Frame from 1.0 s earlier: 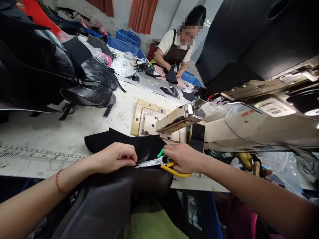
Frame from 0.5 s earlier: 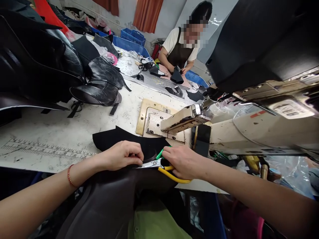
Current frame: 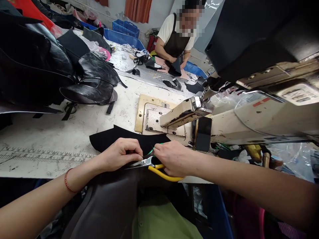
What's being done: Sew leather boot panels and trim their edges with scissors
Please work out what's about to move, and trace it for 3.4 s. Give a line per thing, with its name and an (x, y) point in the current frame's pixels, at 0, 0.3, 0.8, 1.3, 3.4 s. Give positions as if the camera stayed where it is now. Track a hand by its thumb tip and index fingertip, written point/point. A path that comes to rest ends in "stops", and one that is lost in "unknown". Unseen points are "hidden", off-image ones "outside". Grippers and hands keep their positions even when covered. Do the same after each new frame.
scissors with yellow and green handles: (153, 163) (145, 163) (143, 162) (141, 161) (183, 156)
dark brown leather boot panel with black lining: (119, 179) (117, 180) (117, 178) (113, 183) (128, 183)
left hand: (143, 157)/(140, 162) (142, 149)/(138, 153) (97, 169)/(95, 160) (105, 173)/(111, 165) (109, 174)/(106, 166)
right hand: (163, 164)/(160, 159) (155, 165)/(152, 158) (154, 165)/(151, 160) (151, 165)/(150, 159) (186, 162)/(186, 156)

